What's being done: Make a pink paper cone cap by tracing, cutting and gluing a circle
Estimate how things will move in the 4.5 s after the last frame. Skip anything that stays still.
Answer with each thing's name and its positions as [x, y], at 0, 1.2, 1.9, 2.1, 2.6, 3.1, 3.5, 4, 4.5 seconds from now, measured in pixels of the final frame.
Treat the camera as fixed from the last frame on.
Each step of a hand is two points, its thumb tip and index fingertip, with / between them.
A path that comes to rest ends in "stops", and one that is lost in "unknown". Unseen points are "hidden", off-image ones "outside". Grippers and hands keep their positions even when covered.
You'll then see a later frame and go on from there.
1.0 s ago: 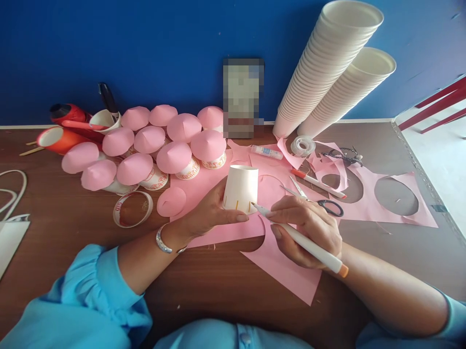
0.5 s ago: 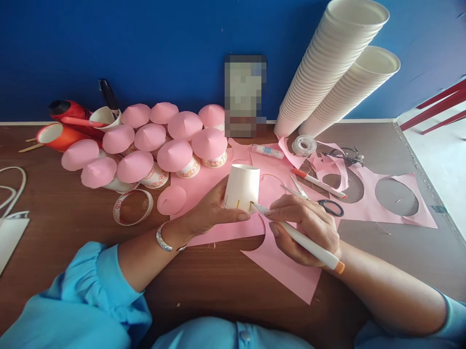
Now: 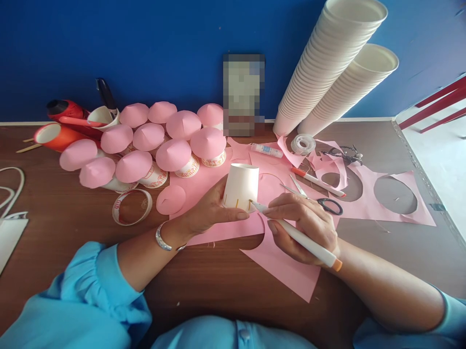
left hand: [254, 215]/[256, 178] [257, 213]/[257, 181] [252, 212]/[256, 177] [243, 203]/[251, 181] [243, 206]/[252, 182] [246, 210]/[254, 189] [245, 210]/[252, 189] [244, 211]/[252, 190] [245, 209]/[255, 177]
right hand: [273, 218]/[266, 220] [275, 218]/[269, 221] [276, 218]/[268, 220] [280, 212]/[274, 214] [279, 216]/[273, 218] stops

